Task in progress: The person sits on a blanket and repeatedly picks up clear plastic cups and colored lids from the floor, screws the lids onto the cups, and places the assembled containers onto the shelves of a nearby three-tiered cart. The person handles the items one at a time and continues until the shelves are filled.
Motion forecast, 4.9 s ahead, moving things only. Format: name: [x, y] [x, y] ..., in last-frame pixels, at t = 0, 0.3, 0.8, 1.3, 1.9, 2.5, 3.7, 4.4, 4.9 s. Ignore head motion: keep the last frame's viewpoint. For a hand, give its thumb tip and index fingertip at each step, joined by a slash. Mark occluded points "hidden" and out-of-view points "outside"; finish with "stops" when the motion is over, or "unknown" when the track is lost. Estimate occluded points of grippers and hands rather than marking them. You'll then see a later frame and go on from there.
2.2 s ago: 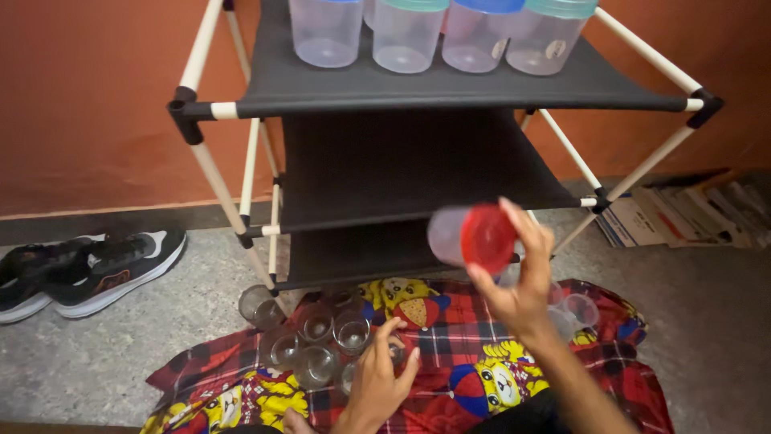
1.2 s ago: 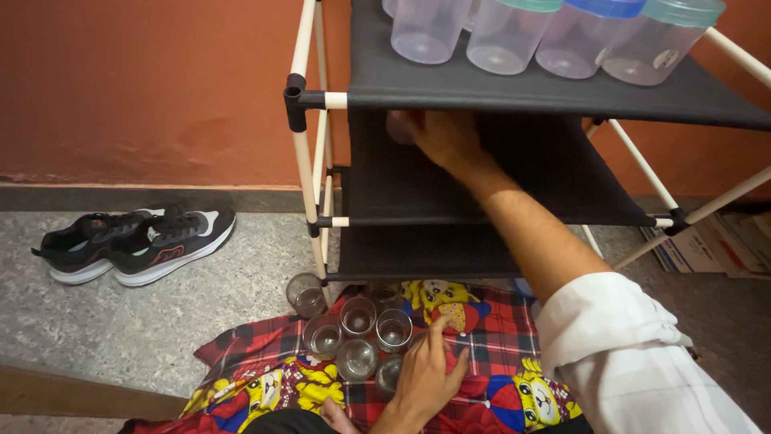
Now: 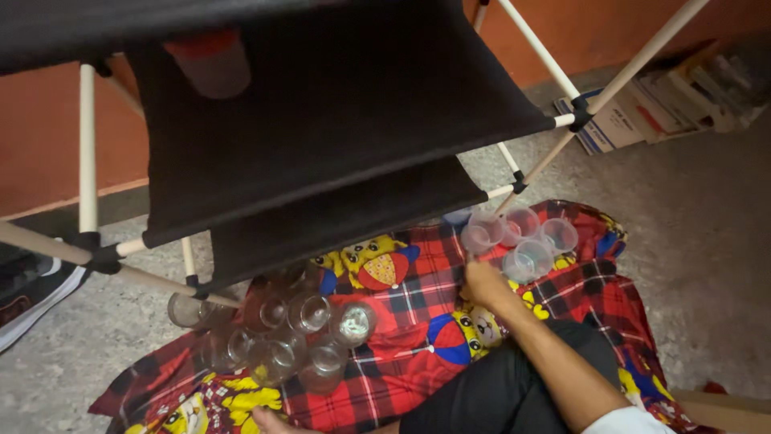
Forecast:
clear plastic cup: [482, 233] [482, 233] [482, 233] [435, 254] [424, 271] [409, 279] [341, 357] [341, 356] [337, 376]
teal lid: hidden hidden hidden hidden hidden [413, 285] [371, 349] [370, 346] [371, 366]
left hand: [387, 376]/[376, 360] [397, 383]/[386, 367] [383, 370]/[371, 360] [386, 373]/[374, 359] [381, 373]/[372, 353] [379, 370]/[369, 349] [371, 377]/[350, 325] [370, 376]/[356, 331] [341, 358]/[338, 338]
right hand: [465, 287]/[472, 265] [464, 294]/[472, 256] [444, 325]/[453, 324] [441, 278]/[456, 250] [433, 294]/[440, 262] [423, 301]/[425, 265] [387, 381]/[362, 336] [376, 381]/[361, 311] [385, 399]/[362, 338]

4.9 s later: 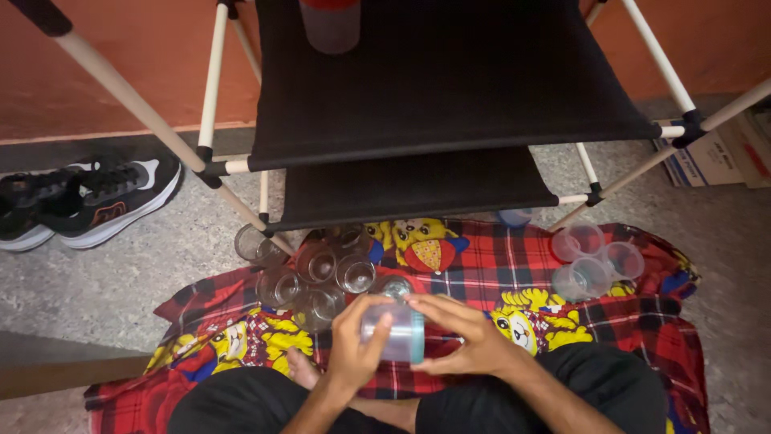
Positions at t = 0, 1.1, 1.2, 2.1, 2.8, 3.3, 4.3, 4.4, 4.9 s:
clear plastic cup: [388, 332] [401, 332] [402, 335] [417, 35] [398, 31] stops
teal lid: [417, 334] [429, 327] [429, 331] [440, 16] outside stops
clear plastic cup: [516, 216] [516, 216] [516, 216] [516, 216] [516, 216] [515, 220] [432, 283] [420, 317] [401, 317]
blue lid: [516, 219] [516, 219] [516, 219] [516, 219] [516, 219] [515, 228] [448, 286] [428, 317] [443, 315]
left hand: [392, 318]/[390, 301] [397, 324]/[392, 307] [400, 331]/[391, 309] [406, 319]/[375, 280] [407, 320]/[377, 278] [414, 326]/[387, 286] [423, 340]/[382, 276] [428, 353]/[388, 278] [409, 345]/[401, 288]
right hand: [424, 368]/[415, 304] [427, 351]/[425, 295] [431, 348]/[422, 300] [408, 30]/outside [562, 219]/[563, 231] [495, 232]/[539, 214] [437, 312]/[454, 256] [435, 345]/[440, 278] [438, 347]/[451, 285]

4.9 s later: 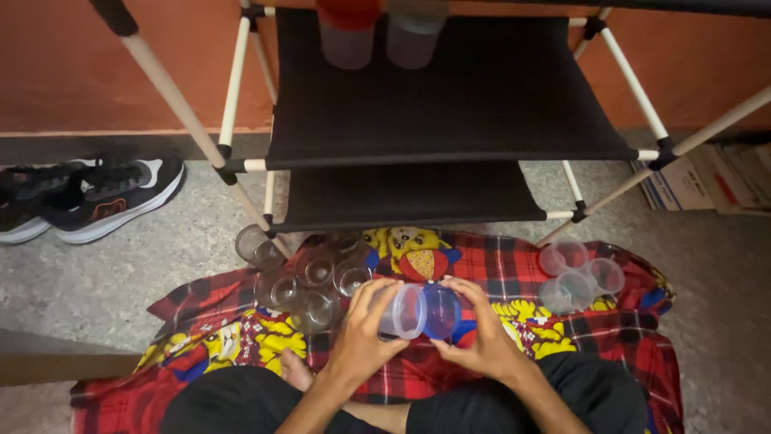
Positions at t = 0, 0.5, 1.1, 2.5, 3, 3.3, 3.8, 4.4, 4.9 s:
clear plastic cup: [401, 311] [399, 320] [398, 320] [396, 320] [396, 317] [396, 317] [404, 326] [399, 325] [473, 252]
blue lid: [441, 311] [425, 322] [422, 323] [417, 320] [417, 317] [416, 317] [428, 329] [423, 325] [503, 267]
left hand: [406, 341]/[401, 284] [409, 351]/[417, 296] [408, 354]/[416, 295] [408, 353]/[410, 293] [405, 349]/[409, 290] [404, 347]/[410, 290] [411, 342]/[423, 305] [404, 350]/[418, 302] [423, 325]/[382, 269]
right hand: [434, 343]/[449, 283] [422, 352]/[425, 297] [423, 357]/[424, 302] [424, 357]/[423, 287] [425, 350]/[419, 298] [426, 350]/[418, 301] [431, 322]/[423, 313] [422, 351]/[424, 297] [477, 300]/[528, 238]

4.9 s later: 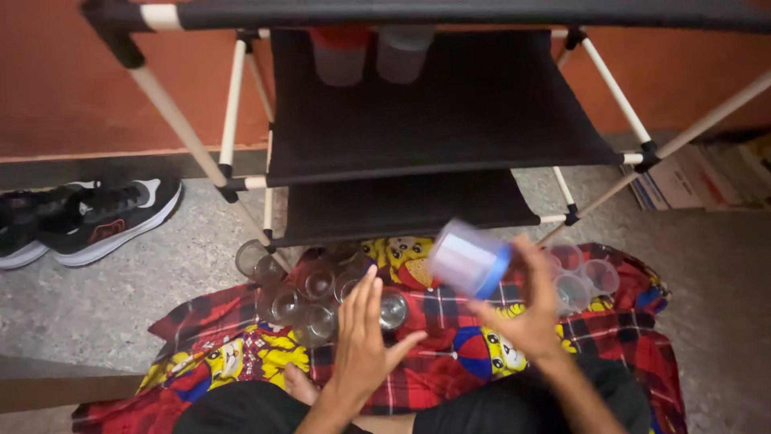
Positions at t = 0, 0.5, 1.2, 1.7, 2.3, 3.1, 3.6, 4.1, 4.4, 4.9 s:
clear plastic cup: [464, 258] [461, 63] [446, 58] stops
blue lid: [494, 271] [489, 46] [458, 33] stops
clear plastic cup: [571, 293] [571, 293] [571, 293] [560, 280] [444, 285] [436, 286] [436, 286] [435, 287] [438, 294] [441, 342]
teal lid: [565, 299] [565, 299] [565, 299] [565, 299] [565, 299] [493, 289] [450, 283] [439, 285] [438, 293] [472, 347]
left hand: [419, 334]/[375, 281] [410, 337]/[387, 292] [408, 337]/[382, 292] [408, 341]/[391, 293] [412, 338]/[395, 294] [413, 344]/[396, 297] [413, 344]/[394, 297] [414, 346]/[394, 298] [412, 348]/[395, 302] [396, 339]/[398, 310]
right hand: [471, 305]/[516, 241] [470, 61]/[492, 20] [615, 274]/[615, 265] [538, 292]/[558, 289] [443, 311]/[447, 264] [483, 299]/[473, 251] [450, 311]/[442, 260] [438, 308]/[433, 266] [436, 312]/[433, 271] [460, 367]/[468, 307]

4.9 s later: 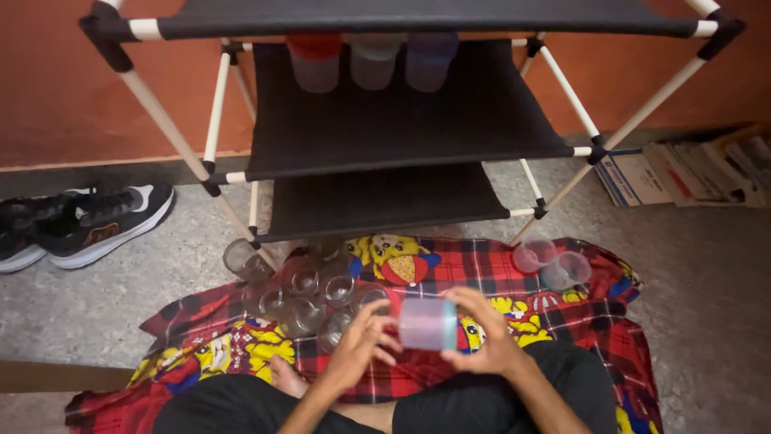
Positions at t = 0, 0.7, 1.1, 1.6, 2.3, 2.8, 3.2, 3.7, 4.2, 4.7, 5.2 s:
clear plastic cup: [423, 324] [394, 332] [377, 338] [385, 341] [438, 280] [454, 268] [507, 115] [482, 73] [481, 64] stops
teal lid: [449, 327] [426, 330] [405, 338] [412, 332] [461, 279] [479, 269] [531, 106] [494, 59] [489, 40] stops
clear plastic cup: [534, 253] [534, 253] [534, 253] [534, 253] [534, 253] [534, 253] [534, 253] [534, 253] [534, 253] [542, 248] [470, 270]
left hand: [384, 326]/[388, 302] [380, 334]/[388, 318] [372, 326]/[379, 317] [393, 353]/[379, 313] outside/[440, 416] [419, 409]/[408, 362] [362, 297]/[357, 271] [363, 296]/[354, 264] [360, 297]/[350, 266] [359, 304]/[350, 273] [365, 307]/[359, 272]
right hand: [443, 350]/[448, 292] [418, 369]/[418, 305] [401, 377]/[400, 312] [409, 357]/[403, 303] [457, 296]/[477, 258] [469, 283]/[497, 245] [507, 135]/[564, 80] [480, 72]/[492, 36] [577, 187]/[579, 196] [536, 264]/[567, 232] [476, 286]/[482, 247]

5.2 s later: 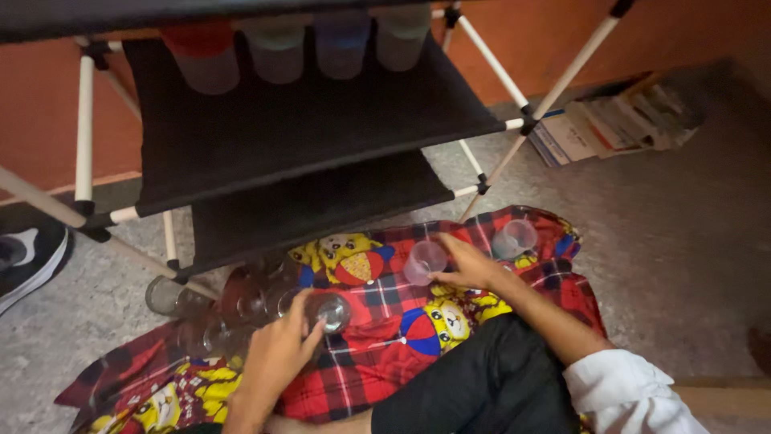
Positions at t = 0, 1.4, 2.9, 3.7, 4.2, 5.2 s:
clear plastic cup: [425, 262] [401, 277] [400, 275] [400, 333] [381, 350] [364, 328]
red lid: hidden hidden [395, 266] [423, 326] [394, 346] [386, 325]
left hand: [321, 324]/[309, 287] [320, 328]/[307, 291] [340, 341]/[328, 299] [348, 326]/[340, 305] [383, 380]/[379, 344] [377, 368]/[342, 304]
right hand: [433, 277]/[434, 237] [448, 271]/[429, 236] [394, 293]/[384, 261] [412, 353]/[412, 299] [389, 314]/[368, 329] [379, 332]/[382, 288]

